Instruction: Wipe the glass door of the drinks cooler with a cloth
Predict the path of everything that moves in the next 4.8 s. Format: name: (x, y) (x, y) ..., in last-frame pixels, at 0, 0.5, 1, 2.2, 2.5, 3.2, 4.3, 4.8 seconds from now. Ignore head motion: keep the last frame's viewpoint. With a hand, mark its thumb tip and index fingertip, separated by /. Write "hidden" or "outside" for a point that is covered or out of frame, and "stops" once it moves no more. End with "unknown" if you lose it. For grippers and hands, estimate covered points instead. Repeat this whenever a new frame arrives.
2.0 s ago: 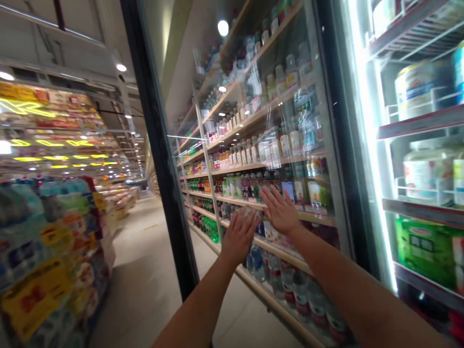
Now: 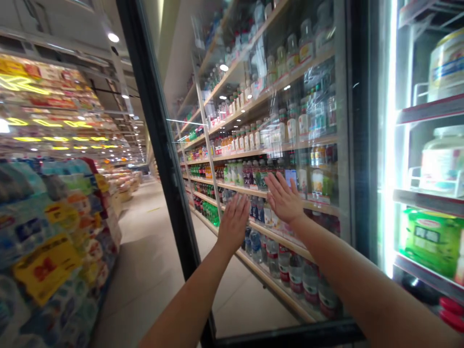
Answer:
small white cloth: (240, 205) (237, 179) (238, 173) (219, 166) (199, 192) (201, 148) (262, 183) (302, 221)
left hand: (245, 212)/(251, 197) (243, 194)/(248, 177) (243, 184)/(248, 167) (226, 181)/(232, 164) (211, 200)/(207, 182) (210, 154)/(203, 136) (265, 197)/(273, 182) (302, 236)/(312, 225)
right hand: (268, 195)/(266, 178) (268, 184)/(263, 168) (270, 150)/(272, 131) stops

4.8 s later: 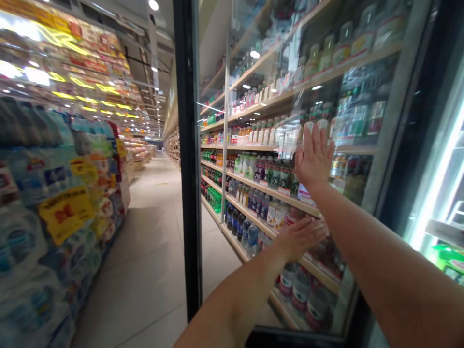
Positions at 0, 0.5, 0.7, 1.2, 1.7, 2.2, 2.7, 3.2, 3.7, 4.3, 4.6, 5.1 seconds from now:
small white cloth: (313, 228) (238, 184) (219, 193) (225, 202) (289, 213) (270, 176) (261, 155) (279, 144) (275, 141) (278, 130) (269, 133) (284, 126)
left hand: (310, 243)/(323, 235) (243, 199)/(251, 184) (228, 204)/(232, 188) (226, 213)/(236, 199) (289, 227)/(299, 215) (269, 193)/(282, 180) (263, 174)/(272, 156) (279, 160)/(287, 143) (268, 170)/(278, 143) (243, 145)/(239, 123) stops
right hand: (298, 149)/(306, 128) (298, 150)/(305, 129) (298, 150)/(306, 129) (297, 150)/(305, 130) (299, 149)/(306, 128) (299, 150)/(306, 129) (298, 151)/(306, 131) (300, 156)/(304, 133) (265, 164)/(270, 136) (275, 147)/(270, 123) (265, 148)/(262, 126) (275, 144)/(269, 124)

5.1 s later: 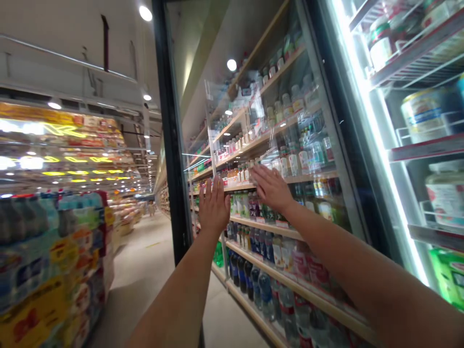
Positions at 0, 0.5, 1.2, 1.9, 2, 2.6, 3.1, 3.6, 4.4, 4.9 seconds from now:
small white cloth: (259, 174) (256, 179) (246, 192) (254, 205) (253, 206) (258, 206) (258, 206) (257, 207) (250, 195) (239, 194)
right hand: (256, 189)/(247, 175) (257, 192)/(248, 176) (250, 202)/(238, 188) (257, 217)/(243, 204) (257, 218)/(243, 207) (262, 220)/(249, 206) (262, 221)/(249, 207) (262, 222)/(249, 208) (252, 207)/(239, 193) (242, 206)/(231, 191)

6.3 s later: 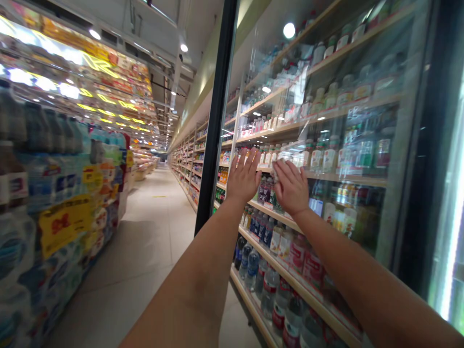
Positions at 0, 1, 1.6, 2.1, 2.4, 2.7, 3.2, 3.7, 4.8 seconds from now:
small white cloth: (279, 172) (278, 176) (298, 153) (300, 157) (297, 160) (277, 169) (252, 167) (254, 167) (287, 149)
right hand: (278, 183)/(272, 164) (280, 186)/(275, 167) (292, 167)/(288, 149) (293, 168)/(291, 148) (290, 171)/(287, 152) (274, 180)/(265, 170) (252, 180)/(234, 179) (250, 181)/(236, 181) (275, 160)/(276, 144)

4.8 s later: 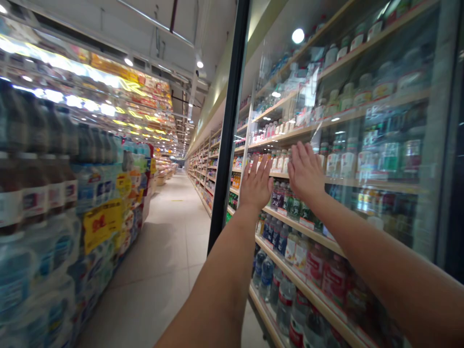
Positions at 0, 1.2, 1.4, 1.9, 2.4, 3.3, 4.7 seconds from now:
small white cloth: (300, 155) (299, 162) (317, 158) (328, 161) (331, 165) (316, 177) (330, 180)
right hand: (287, 166)/(288, 149) (298, 173)/(292, 156) (308, 171)/(303, 154) (319, 172)/(318, 154) (323, 177)/(321, 159) (314, 187)/(309, 170) (320, 189)/(318, 171)

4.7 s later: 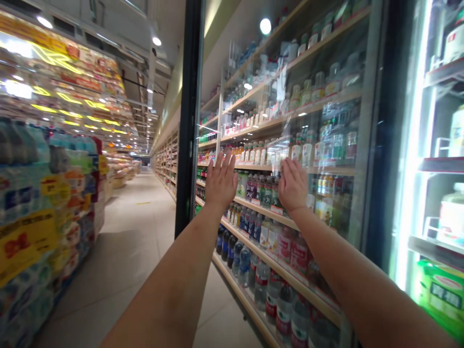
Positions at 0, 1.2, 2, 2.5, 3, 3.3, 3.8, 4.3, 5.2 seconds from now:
small white cloth: (289, 169) (263, 192) (248, 144) (236, 153) (239, 178) (273, 170) (253, 207) (270, 187) (263, 234)
left hand: (236, 174)/(235, 156) (231, 200)/(234, 183) (230, 204)/(234, 187) stops
right hand: (281, 178)/(279, 161) (263, 203)/(253, 189) (242, 156)/(235, 139) (236, 167)/(224, 153) (239, 191)/(228, 177) (269, 183)/(260, 167) (253, 222)/(243, 207) (268, 203)/(256, 189) (265, 246)/(251, 233)

